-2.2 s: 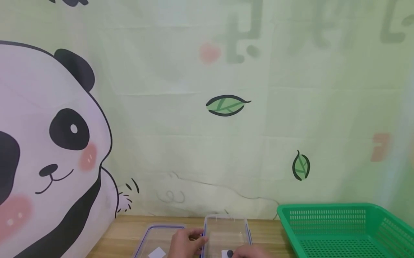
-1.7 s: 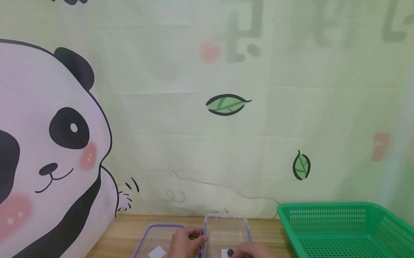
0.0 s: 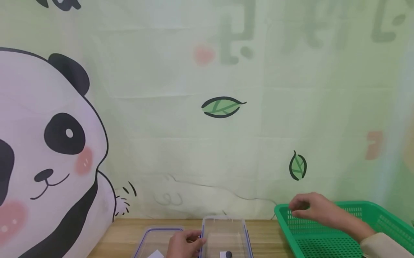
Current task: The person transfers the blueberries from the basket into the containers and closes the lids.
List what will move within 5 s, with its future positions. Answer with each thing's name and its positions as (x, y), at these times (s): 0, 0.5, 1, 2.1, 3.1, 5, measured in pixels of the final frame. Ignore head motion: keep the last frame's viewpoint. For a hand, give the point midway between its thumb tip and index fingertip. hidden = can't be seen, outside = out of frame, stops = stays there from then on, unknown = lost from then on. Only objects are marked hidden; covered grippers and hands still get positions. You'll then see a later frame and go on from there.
dark blueberry: hidden hidden hidden (294, 231) (274, 209) hidden
right hand: (282, 206) (285, 222) (283, 230) (286, 224) (267, 205) unknown

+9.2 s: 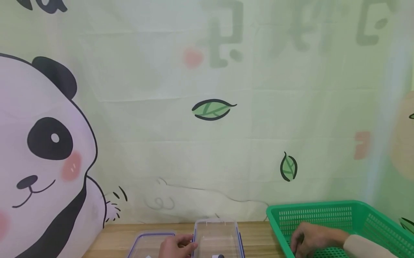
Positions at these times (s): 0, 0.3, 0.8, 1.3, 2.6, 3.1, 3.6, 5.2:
dark blueberry: hidden (295, 240) (291, 203) (271, 203) hidden hidden hidden hidden
left hand: (194, 233) (194, 233) (195, 232) (194, 232) (194, 232) (194, 232) (186, 227) (129, 247)
right hand: (287, 244) (288, 231) (283, 198) (264, 199) unknown

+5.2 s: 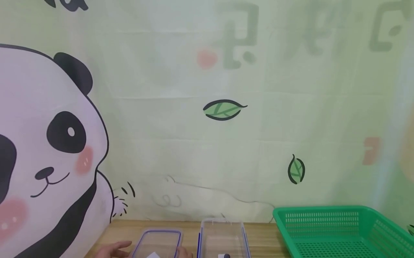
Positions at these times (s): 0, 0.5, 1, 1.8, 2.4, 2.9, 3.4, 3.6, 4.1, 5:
clear plastic lid with blue rim: (155, 254) (150, 252) (144, 249) (188, 232) (218, 229) (221, 226) (223, 215) (222, 214) (222, 216) (223, 236)

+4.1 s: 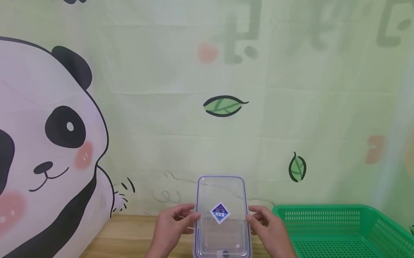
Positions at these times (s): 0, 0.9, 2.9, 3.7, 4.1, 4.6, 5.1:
clear plastic lid with blue rim: (221, 214) (221, 233) (221, 238) stops
left hand: (196, 203) (200, 223) (197, 230) stops
right hand: (242, 205) (238, 229) (242, 234) (241, 231) stops

